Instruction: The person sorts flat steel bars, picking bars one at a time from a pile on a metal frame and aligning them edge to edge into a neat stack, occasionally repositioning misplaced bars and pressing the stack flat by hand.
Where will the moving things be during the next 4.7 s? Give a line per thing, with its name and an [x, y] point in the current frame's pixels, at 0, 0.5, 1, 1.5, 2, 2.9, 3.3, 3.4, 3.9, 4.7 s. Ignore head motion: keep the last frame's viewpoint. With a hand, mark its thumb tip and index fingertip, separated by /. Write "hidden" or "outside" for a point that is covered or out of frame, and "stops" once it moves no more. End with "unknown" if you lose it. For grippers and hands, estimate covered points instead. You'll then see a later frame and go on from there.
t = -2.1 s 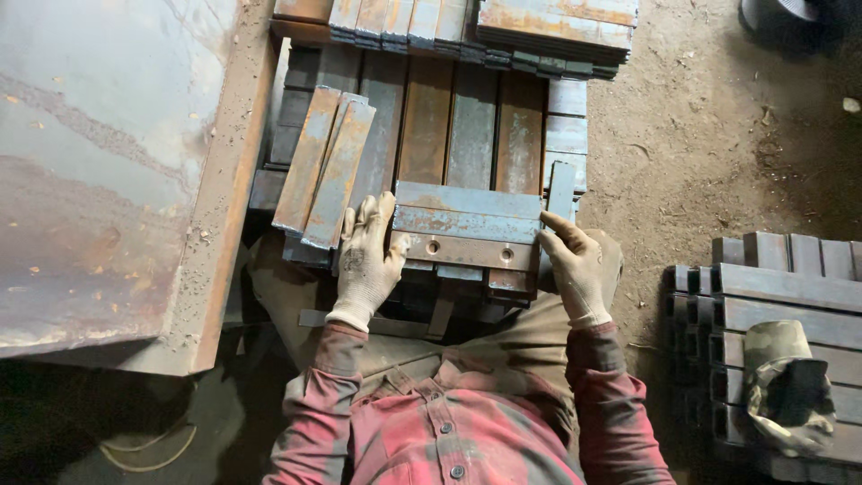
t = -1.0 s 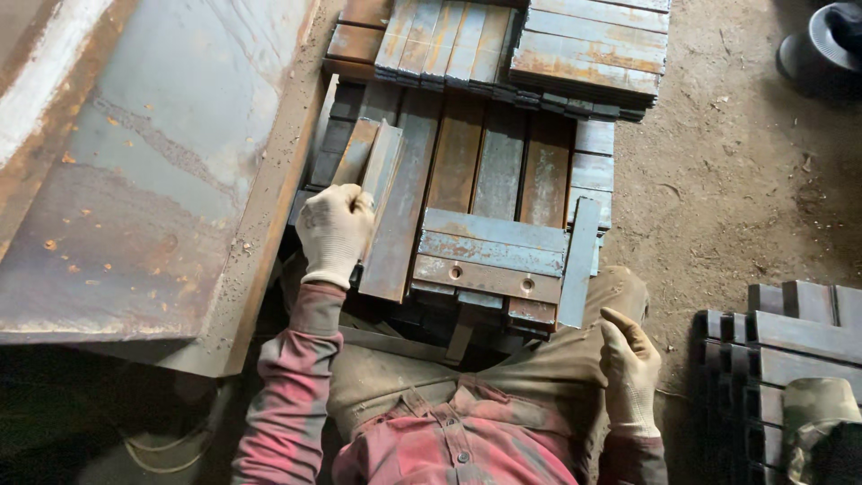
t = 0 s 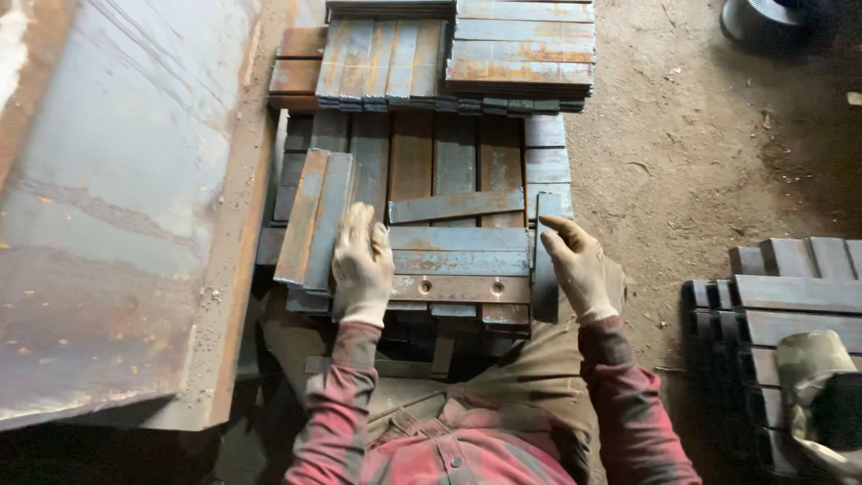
rusty grey flat steel bar: [331, 220] [331, 220] [331, 220] [330, 207] [356, 180] [468, 177] [468, 188] [466, 187] [465, 192] [458, 192]
left hand: [384, 214]/[373, 192] [395, 234]/[394, 203] [401, 239]/[392, 209] [346, 220]/[327, 216] [346, 172]/[351, 167] [475, 159]/[469, 161] [456, 177]/[463, 167] [452, 175]/[459, 165] [447, 174]/[455, 168] [411, 213]/[388, 180]
right hand: [546, 235]/[542, 220] [538, 231]/[526, 218] [538, 233]/[528, 221] [546, 230]/[538, 220] [552, 227]/[543, 218] [550, 219]/[540, 212] [531, 220]/[536, 186] [530, 218]/[532, 181] [535, 217]/[527, 195] [534, 220]/[529, 189]

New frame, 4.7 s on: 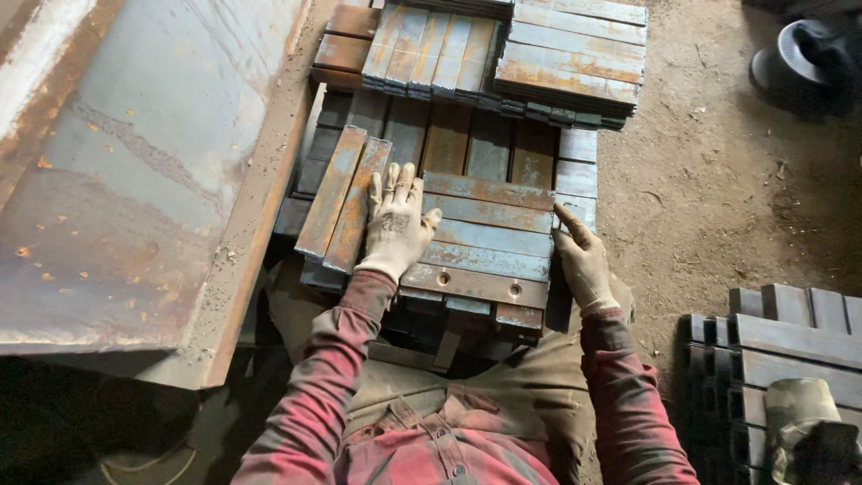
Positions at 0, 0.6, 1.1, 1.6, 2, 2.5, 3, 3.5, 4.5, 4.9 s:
steel try square: [418, 360] [418, 360] [418, 360] [412, 373] [404, 325] [535, 286] [531, 280] [532, 283] [534, 277] [534, 275]
left hand: [439, 205]/[421, 168] [427, 200]/[428, 169] [409, 314]/[410, 307] [457, 386]/[423, 376] [509, 394]/[497, 366] [475, 337]/[477, 302] [474, 318]/[478, 288] [476, 324]/[481, 291] [523, 316]/[529, 268] [543, 295]/[543, 246]
right hand: [555, 231]/[555, 199] [555, 232]/[554, 200] [505, 343]/[499, 326] [477, 389]/[469, 350] [459, 410]/[462, 397] [502, 331]/[497, 359] [538, 334]/[545, 315] [528, 332]/[540, 314] [531, 335]/[542, 304] [556, 326]/[559, 308]

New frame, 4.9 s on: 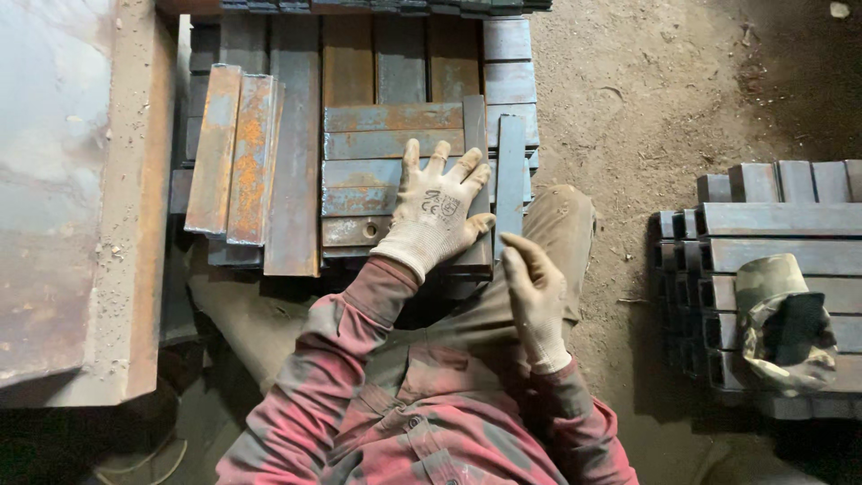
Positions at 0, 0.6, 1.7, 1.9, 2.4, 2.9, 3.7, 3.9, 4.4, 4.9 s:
smooth blue-grey steel strip: [510, 186] [523, 191] [527, 197] [529, 193] [528, 191] [527, 199] [508, 185] stops
steel try square: [480, 201] [483, 202] [480, 204] [480, 205] [481, 204] [481, 208] [481, 205] [455, 206] [443, 209] [443, 207]
left hand: [492, 221]/[484, 165] [490, 223]/[485, 164] [478, 232]/[479, 170] [476, 241]/[481, 170] [484, 244]/[483, 165] [486, 236]/[485, 163] [429, 268]/[432, 239] [407, 270]/[410, 240] [392, 270]/[398, 240] [385, 270]/[427, 234]
right hand: [509, 252]/[512, 232] [519, 229]/[510, 246] [496, 233]/[494, 217] [491, 230]/[487, 211] [491, 227]/[486, 209] [512, 229]/[529, 234] [494, 253]/[500, 261] [471, 264]/[473, 254] [457, 267]/[461, 255] [571, 260]/[567, 237]

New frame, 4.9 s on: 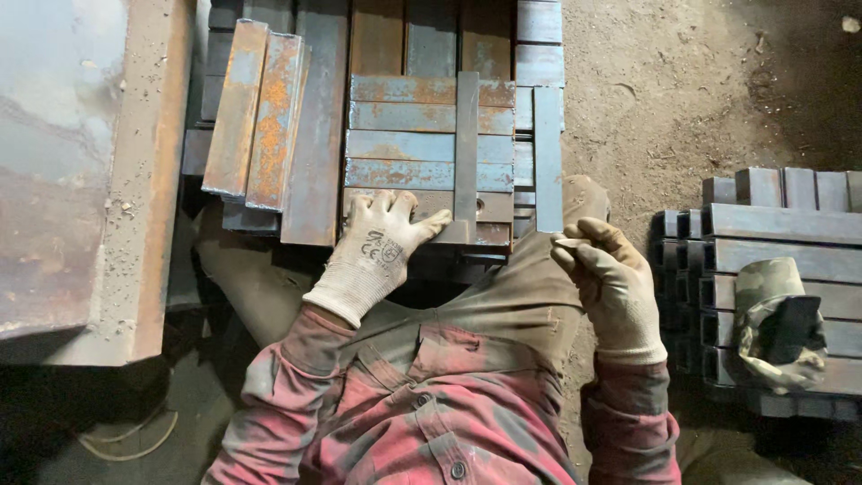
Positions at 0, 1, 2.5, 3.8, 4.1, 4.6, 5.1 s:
steel try square: [465, 186] [473, 185] [475, 185] [382, 198] [386, 187] stops
white chalk stick: [568, 242] [490, 87] [490, 231] [450, 230] [457, 214] [461, 209] [463, 207]
left hand: [399, 247]/[445, 213] [471, 210]/[471, 135] [466, 199]/[467, 147] [406, 252]/[409, 259] [406, 240]/[410, 257] [405, 242]/[407, 254] [406, 240]/[412, 247]
right hand: [587, 247]/[584, 224] [499, 88]/[497, 75] [505, 239]/[501, 226] [455, 268]/[447, 239] [466, 254]/[453, 223] [462, 251]/[457, 217] [461, 249]/[460, 217]

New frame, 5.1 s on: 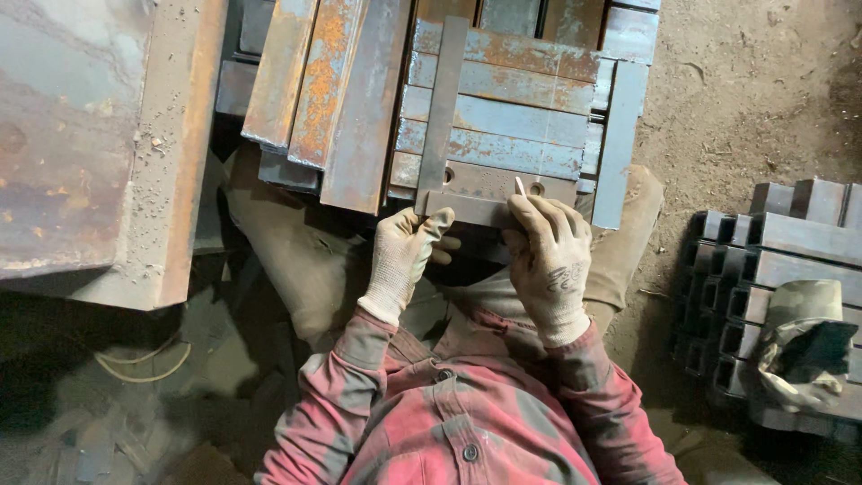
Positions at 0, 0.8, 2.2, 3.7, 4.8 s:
steel try square: [435, 152] [442, 156] [453, 161] [436, 147] [415, 329]
white chalk stick: [520, 187] [533, 177] hidden [538, 224] hidden
left hand: [447, 212]/[450, 218] [456, 114]/[453, 83] [456, 103]/[455, 97] [465, 233]/[479, 192] [432, 431]/[458, 393]
right hand: [509, 231]/[517, 198] [516, 220]/[529, 185] [478, 159]/[475, 146] [537, 262]/[543, 226] [483, 429]/[463, 387]

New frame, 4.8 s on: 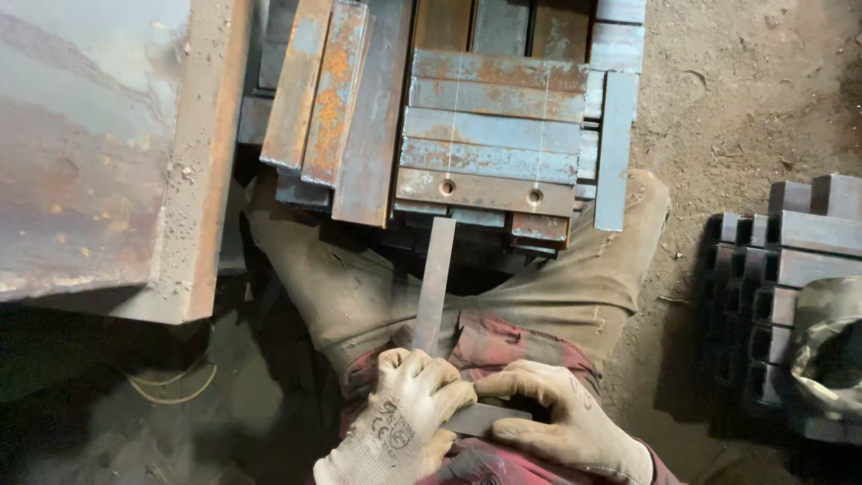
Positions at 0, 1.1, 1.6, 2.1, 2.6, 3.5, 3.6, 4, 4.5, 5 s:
blue rust-speckled flat steel bar: [489, 160] [489, 160] [491, 154] [494, 130] [497, 120] [502, 106] [503, 95] [499, 96] [503, 102] [521, 103]
blue flat steel bar: [492, 131] [492, 131] [492, 131] [497, 122] [500, 107] [506, 85] [506, 74] [503, 74] [503, 88] [525, 89]
grey flat steel bar: [496, 100] [496, 100] [496, 100] [496, 100] [496, 100] [508, 71] [506, 62] [503, 63] [505, 81] [527, 84]
rusty grey flat steel bar: [500, 70] [500, 70] [500, 70] [500, 70] [500, 70] [500, 70] [500, 70] [504, 52] [505, 77] [526, 79]
steel try square: [426, 337] [438, 281] stops
left hand: [446, 437]/[469, 398] [456, 310]/[451, 291] [420, 167]/[402, 147] [431, 142]/[401, 105] [425, 120]/[411, 91] [437, 108]/[416, 61] [439, 94]/[418, 34] [451, 94]/outside [439, 104]/[441, 57] [514, 108]/[518, 65]
right hand: [494, 431]/[474, 391] [544, 298]/[547, 277] [581, 172]/[579, 162] [587, 137]/[590, 128] [584, 124]/[592, 109] [580, 121]/[616, 84] [577, 114]/[614, 73] [577, 114]/[592, 48] [579, 115]/[585, 77] [580, 111]/[584, 72]

